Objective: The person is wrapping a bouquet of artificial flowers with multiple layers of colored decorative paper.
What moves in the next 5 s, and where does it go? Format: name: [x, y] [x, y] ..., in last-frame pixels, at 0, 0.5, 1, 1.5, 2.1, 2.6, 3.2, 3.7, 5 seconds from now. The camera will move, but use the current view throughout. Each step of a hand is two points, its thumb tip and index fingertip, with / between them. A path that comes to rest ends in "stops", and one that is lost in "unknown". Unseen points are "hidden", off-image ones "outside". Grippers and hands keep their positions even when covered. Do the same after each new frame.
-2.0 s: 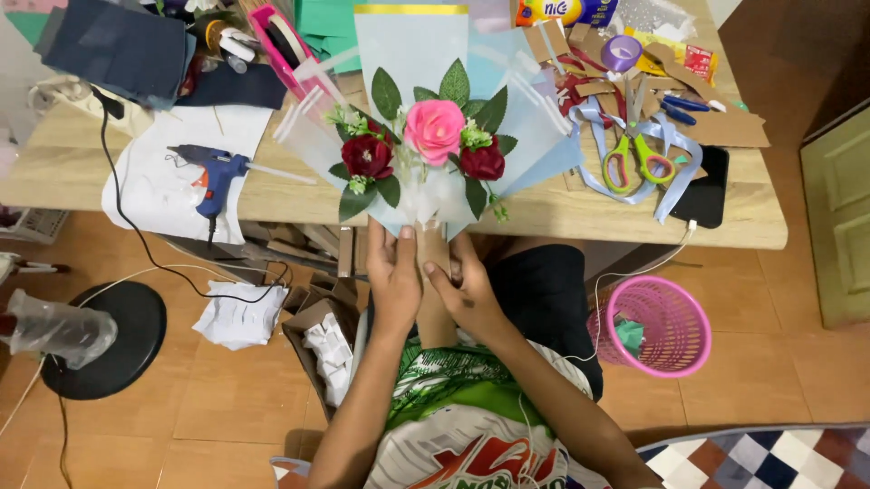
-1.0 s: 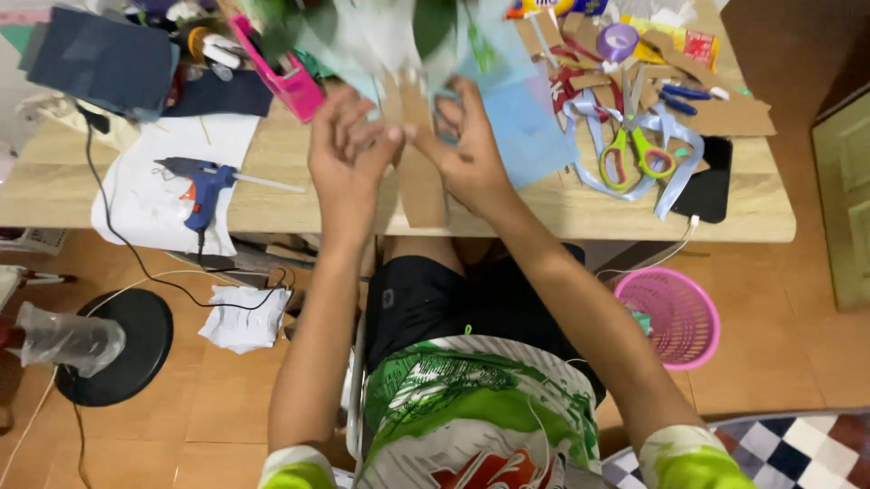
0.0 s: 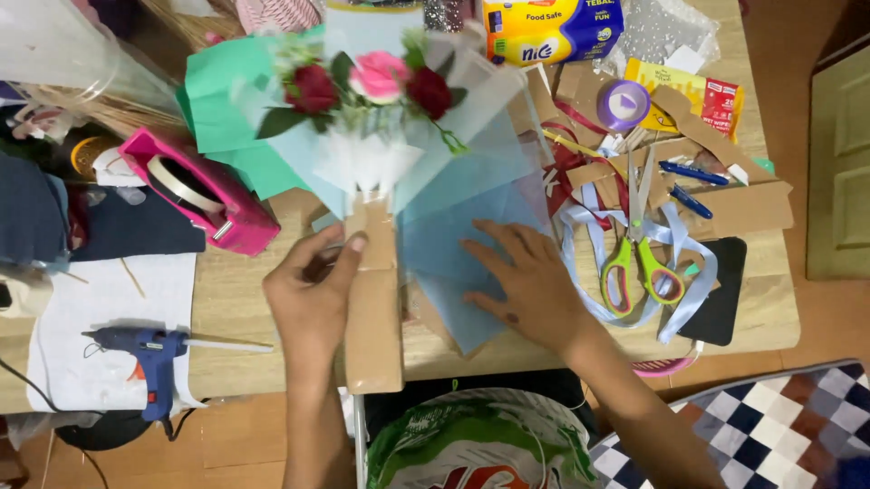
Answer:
red and pink rose bouquet in pale blue wrap with cardboard handle: [372, 152] [333, 144] [366, 176] [353, 181] stops
pink flower bouquet in gold-edged pink wrap: hidden hidden outside outside outside outside [329, 160] [465, 219] [334, 293]
left hand: [366, 243]/[343, 230] [333, 240]/[313, 229] [340, 271]/[319, 259] [248, 313]/[246, 304] [221, 344]/[219, 331] [404, 209]/[383, 150] [443, 262]/[390, 193] [446, 308]/[458, 270] [361, 385]/[320, 341]
right hand: [472, 287]/[470, 243] [497, 288]/[488, 277] outside outside outside [529, 2]/outside [470, 307]/[469, 254] [630, 303]/[367, 312] [476, 132]/[455, 104]

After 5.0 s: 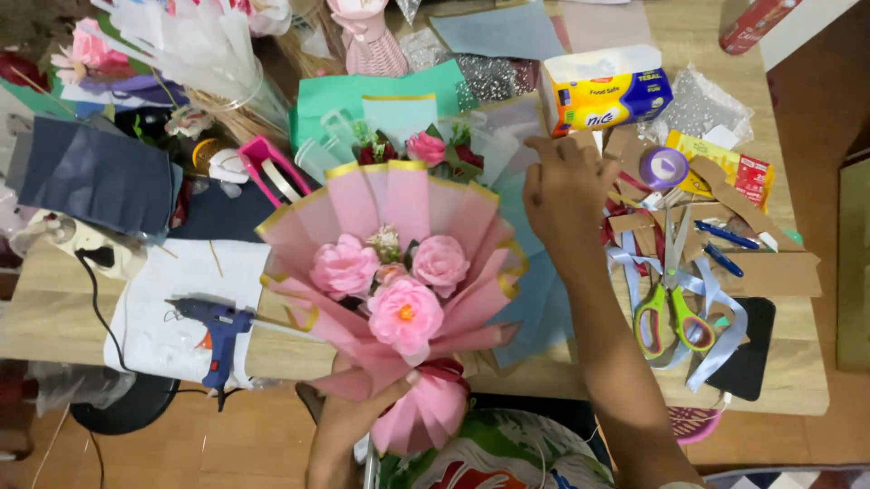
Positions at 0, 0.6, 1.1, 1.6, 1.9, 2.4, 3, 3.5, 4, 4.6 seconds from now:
pink flower bouquet in gold-edged pink wrap: [394, 292] [430, 326] [320, 312] [298, 238] [304, 251] [307, 252] [307, 269] [287, 300] [331, 253] [336, 261]
left hand: [412, 374]/[375, 333] [445, 391]/[425, 319] [343, 413]/[309, 385] [352, 320]/[291, 294] [334, 340]/[325, 299] [302, 311]/[357, 300] [343, 340]/[355, 311] [335, 354]/[364, 308] [361, 347]/[373, 314] [353, 336]/[360, 302]
right hand: [541, 168]/[526, 144] [472, 279]/[404, 260] [441, 390]/[382, 370] [361, 271]/[365, 201] [565, 208]/[567, 175] [488, 286]/[490, 282] [404, 318]/[404, 305] [385, 357]/[368, 344] [482, 364]/[508, 378] [489, 408]/[473, 412]

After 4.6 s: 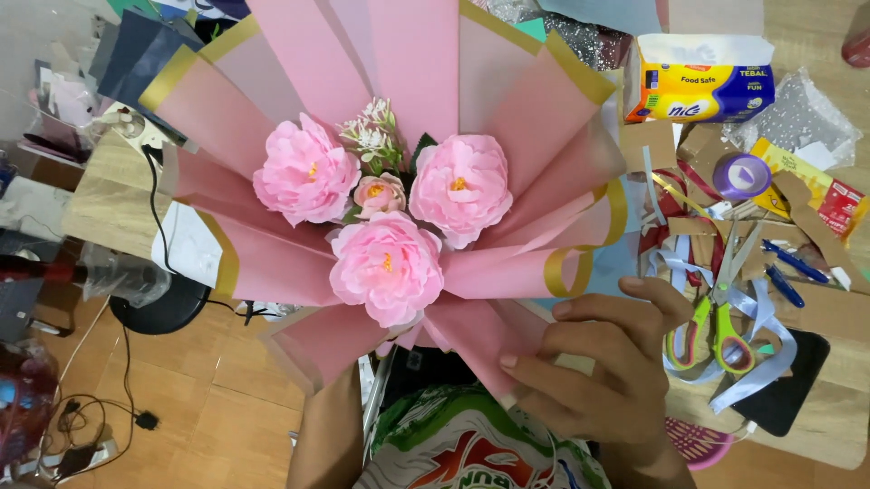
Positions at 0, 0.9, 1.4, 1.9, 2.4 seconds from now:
pink flower bouquet in gold-edged pink wrap: [383, 204] [403, 214] [497, 70] outside outside
left hand: [380, 286]/[392, 255] [392, 313]/[404, 259] [495, 178]/[429, 202] outside [867, 109]/outside
right hand: [524, 362]/[505, 364] [566, 273]/[602, 219] [744, 215]/[771, 193] [838, 349]/outside outside

